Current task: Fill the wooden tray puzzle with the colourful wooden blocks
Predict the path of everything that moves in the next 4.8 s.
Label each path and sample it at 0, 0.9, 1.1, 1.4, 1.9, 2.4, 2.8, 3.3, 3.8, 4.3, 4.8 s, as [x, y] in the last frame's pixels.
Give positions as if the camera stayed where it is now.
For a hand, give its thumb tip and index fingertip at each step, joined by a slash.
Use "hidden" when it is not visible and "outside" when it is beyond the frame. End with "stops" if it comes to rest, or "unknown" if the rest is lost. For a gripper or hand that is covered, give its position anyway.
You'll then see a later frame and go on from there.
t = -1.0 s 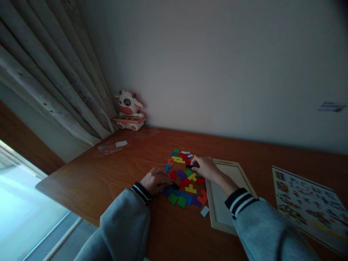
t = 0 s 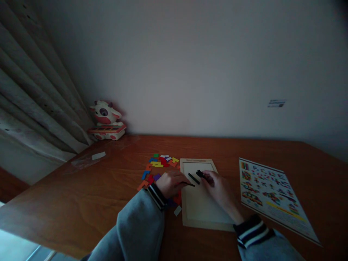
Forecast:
black bar block: [194, 178] [194, 178] [194, 178] [194, 178] [194, 178] [194, 178] [194, 178] [194, 178] [197, 181] [198, 191] [198, 190]
black bar block: [202, 175] [200, 178] [200, 179] [203, 182] [203, 182] [203, 182] [203, 182] [204, 187] [208, 193] [212, 199] [210, 198]
black bar block: [204, 174] [203, 177] [205, 173] [209, 174] [207, 177] [206, 177] [207, 185] [208, 190] [212, 200] [217, 212] [216, 212]
black bar block: [189, 184] [197, 190] [197, 189] [199, 191] [198, 193] [197, 192] [199, 190] [194, 189] stops
left hand: [187, 184]/[189, 183] [194, 190]/[196, 192] [194, 191]/[197, 193] [195, 193]/[199, 193] [196, 192]/[198, 192] [196, 192]/[197, 186] [196, 197]/[197, 190] [197, 202]/[198, 194] [198, 207]/[199, 195] [196, 203]/[197, 191] [198, 205]/[198, 193]
right hand: [203, 179]/[201, 174] [203, 180]/[201, 178] [205, 175]/[204, 174] [211, 175]/[208, 173] [209, 178]/[207, 177] [210, 174]/[210, 173] [208, 174]/[206, 174] [200, 187]/[195, 180] [204, 191]/[197, 186] [206, 197]/[197, 190] [211, 205]/[207, 190]

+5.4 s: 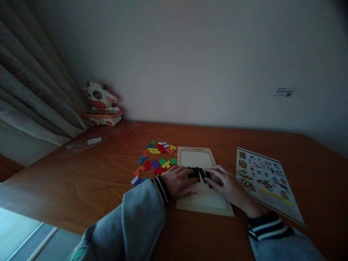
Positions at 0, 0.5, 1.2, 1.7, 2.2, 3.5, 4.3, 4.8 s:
black bar block: [197, 174] [197, 175] [198, 179] [198, 180] [199, 183] [194, 196] stops
black bar block: [203, 175] [203, 178] [203, 181] [203, 181] [203, 184] [198, 196] stops
black bar block: [208, 179] [208, 181] [209, 184] [210, 184] [207, 189] [201, 199] stops
black bar block: [193, 173] [193, 173] [193, 177] [194, 178] [194, 182] [190, 195] stops
black bar block: [190, 175] hidden hidden hidden [191, 183] [186, 195] [184, 197] [184, 198]
left hand: [195, 194]/[198, 180] [195, 194]/[198, 180] [196, 190]/[197, 184] [197, 191]/[196, 185] [188, 190]/[199, 187] [180, 192]/[189, 198] [177, 192]/[191, 193] [178, 197]/[190, 199]
right hand: [207, 179]/[203, 171] [203, 180]/[198, 172] [200, 185]/[194, 173] [200, 188]/[196, 170] [206, 183]/[199, 173] [196, 194]/[193, 182] [196, 195]/[194, 182] [196, 197]/[191, 187]

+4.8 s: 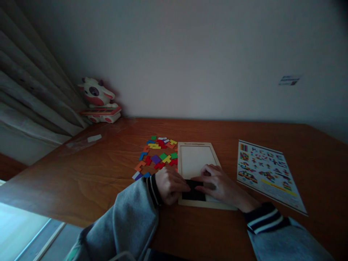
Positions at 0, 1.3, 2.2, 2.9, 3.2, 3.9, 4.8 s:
purple L-shaped block: [156, 159] [156, 159] [154, 159] [153, 162] [153, 164] [138, 173] [178, 167]
purple L-shaped block: hidden hidden [169, 181] [169, 181] [169, 181] [170, 181] [193, 167]
left hand: [179, 191]/[191, 193] [182, 184]/[194, 181] [156, 163]/[156, 160] [156, 164]/[158, 157] [157, 164]/[160, 161] [138, 176]/[141, 173] [177, 169]/[178, 165]
right hand: [198, 190]/[192, 180] [197, 187]/[194, 175] [200, 178]/[195, 173] [199, 179]/[195, 175] [200, 179]/[196, 174] [167, 184]/[169, 180] [194, 169]/[194, 170]

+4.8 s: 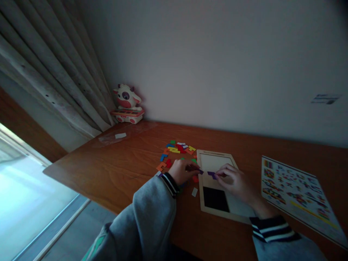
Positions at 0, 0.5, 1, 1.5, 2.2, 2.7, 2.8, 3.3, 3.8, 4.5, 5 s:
purple L-shaped block: hidden [180, 181] [179, 181] [180, 178] [218, 173] [212, 178] stops
left hand: [199, 173]/[199, 170] [186, 170]/[188, 168] [161, 185]/[164, 180] [163, 181]/[169, 177] [203, 180]/[209, 181] [189, 156]/[191, 152] [187, 155]/[187, 148] [184, 155]/[184, 152] [184, 155]/[185, 152] [184, 158]/[186, 156] [185, 159]/[188, 156]
right hand: [216, 176]/[215, 177] [219, 176]/[216, 174] [178, 184]/[176, 179] [178, 176]/[177, 177] [221, 173]/[218, 175] [216, 176]/[212, 174] [216, 176]/[212, 174] [216, 177]/[212, 175] [216, 178]/[212, 177] [215, 179]/[211, 176] [213, 180]/[209, 174]

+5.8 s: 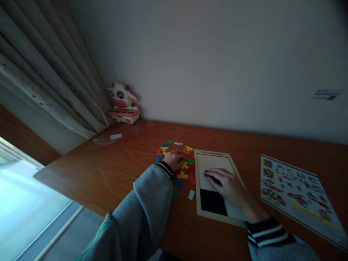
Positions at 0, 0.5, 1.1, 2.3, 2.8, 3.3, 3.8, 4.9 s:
purple L-shaped block: [209, 175] [210, 168] [181, 178] [174, 178] stops
purple L-shaped block: [212, 182] [212, 182] [212, 182] [190, 176] [180, 184] stops
purple L-shaped block: [214, 178] [216, 172] [186, 181] [179, 179] stops
orange Z-shaped block: [192, 179] [192, 179] [192, 179] [192, 179] [201, 178] [207, 178] [194, 184] [195, 183]
left hand: [183, 160]/[186, 161] [198, 171]/[200, 159] [162, 151]/[166, 148] [165, 158]/[163, 152] [164, 156]/[164, 153] [165, 157]/[165, 156] [165, 157]/[165, 156] [161, 173]/[165, 171]
right hand: [210, 178]/[204, 174] [213, 172]/[209, 167] [179, 181]/[173, 173] [194, 179]/[188, 174] [204, 176]/[200, 168] [208, 178]/[206, 175] [200, 189]/[195, 179] [191, 187]/[190, 175]

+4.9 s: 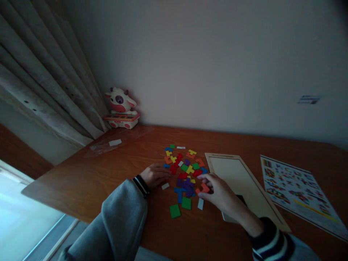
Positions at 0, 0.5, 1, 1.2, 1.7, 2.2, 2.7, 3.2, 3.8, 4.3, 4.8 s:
orange Z-shaped block: [203, 188] [202, 161] [197, 162] [197, 161] [193, 157] [195, 160] [196, 161] [183, 163] [219, 168] [245, 175] [235, 179]
orange Z-shaped block: [169, 160] [169, 160] [169, 160] [168, 161] [168, 159] [170, 160] [171, 160] [177, 161] [222, 170] [249, 177] [241, 182]
left hand: [169, 179]/[172, 176] [170, 184]/[174, 176] [172, 181]/[176, 176] [169, 166]/[170, 161] [172, 162]/[169, 154] [173, 162]/[172, 160] [175, 163]/[174, 157] [175, 157]/[178, 161] [167, 183]/[170, 172] [165, 176]/[172, 171] [187, 166]/[189, 164]
right hand: [200, 192]/[198, 179] [199, 164]/[201, 161] [195, 167]/[200, 167] [194, 163]/[197, 165] [190, 158]/[189, 159] [193, 162]/[191, 161] [192, 163]/[193, 162] [178, 166]/[180, 165] [218, 172]/[218, 171] [246, 179]/[243, 178] [236, 183]/[234, 182]

